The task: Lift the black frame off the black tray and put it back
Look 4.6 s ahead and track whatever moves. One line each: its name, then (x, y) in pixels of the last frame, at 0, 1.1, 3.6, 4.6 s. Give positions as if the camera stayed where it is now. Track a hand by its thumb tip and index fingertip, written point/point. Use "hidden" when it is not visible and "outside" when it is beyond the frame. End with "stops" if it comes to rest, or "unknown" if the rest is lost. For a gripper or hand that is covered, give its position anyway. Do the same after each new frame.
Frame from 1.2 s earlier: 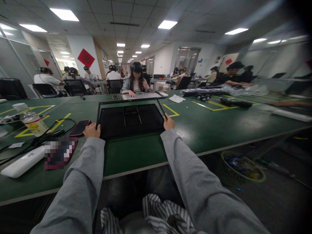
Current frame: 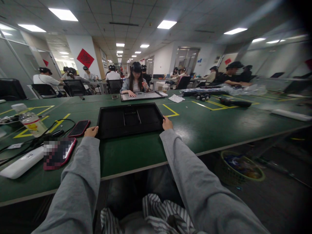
black rectangular bezel frame: (130, 118) (130, 119) (134, 118) (138, 116)
black plastic tray: (131, 119) (131, 119) (135, 119) (138, 117)
left hand: (98, 128)/(97, 128) (99, 131)/(97, 130) (106, 127)/(105, 131) (110, 126)/(107, 124)

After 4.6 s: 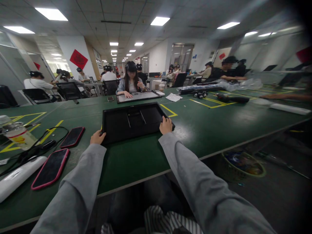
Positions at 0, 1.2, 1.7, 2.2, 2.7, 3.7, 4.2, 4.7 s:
black rectangular bezel frame: (135, 120) (126, 118) (126, 119) (126, 96) (127, 116) (127, 119) (127, 119) (126, 110)
black plastic tray: (135, 121) (128, 121) (128, 121) (128, 121) (128, 121) (128, 121) (128, 121) (126, 112)
left hand: (105, 133)/(102, 130) (98, 129)/(95, 128) (98, 130)/(95, 129) (90, 125)/(82, 119) (95, 128)/(95, 126) (97, 129)/(95, 129) (120, 138)/(121, 132) (118, 124)/(119, 121)
right hand: (163, 123)/(164, 117) (158, 118)/(157, 114) (159, 119)/(157, 114) (167, 109)/(169, 101) (160, 117)/(158, 111) (159, 119)/(157, 114) (144, 132)/(140, 128) (139, 120)/(136, 118)

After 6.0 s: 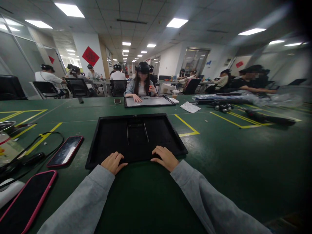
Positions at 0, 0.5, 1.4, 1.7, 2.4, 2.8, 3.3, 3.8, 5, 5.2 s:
black rectangular bezel frame: (136, 137) (136, 138) (136, 137) (137, 138) (136, 136) (135, 112) (136, 135) stops
left hand: (126, 163)/(123, 159) (126, 163)/(123, 159) (126, 163)/(122, 158) (126, 161)/(122, 157) (95, 147)/(95, 146) (81, 144)/(72, 134) (93, 146)/(93, 145) stops
right hand: (151, 160)/(153, 156) (152, 159)/(153, 156) (151, 160)/(152, 156) (151, 158)/(151, 154) (180, 141)/(179, 133) (194, 134)/(200, 122) (181, 138)/(179, 130) (180, 141)/(178, 133) stops

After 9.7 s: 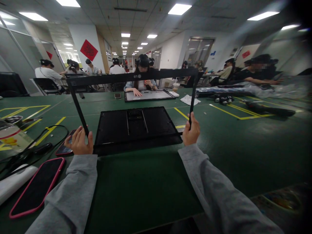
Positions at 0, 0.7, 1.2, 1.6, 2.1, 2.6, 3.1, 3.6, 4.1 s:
black rectangular bezel frame: (136, 109) (136, 126) stops
left hand: (91, 133)/(87, 127) (96, 137)/(96, 136) stops
right hand: (189, 123)/(192, 113) (178, 130)/(175, 122) stops

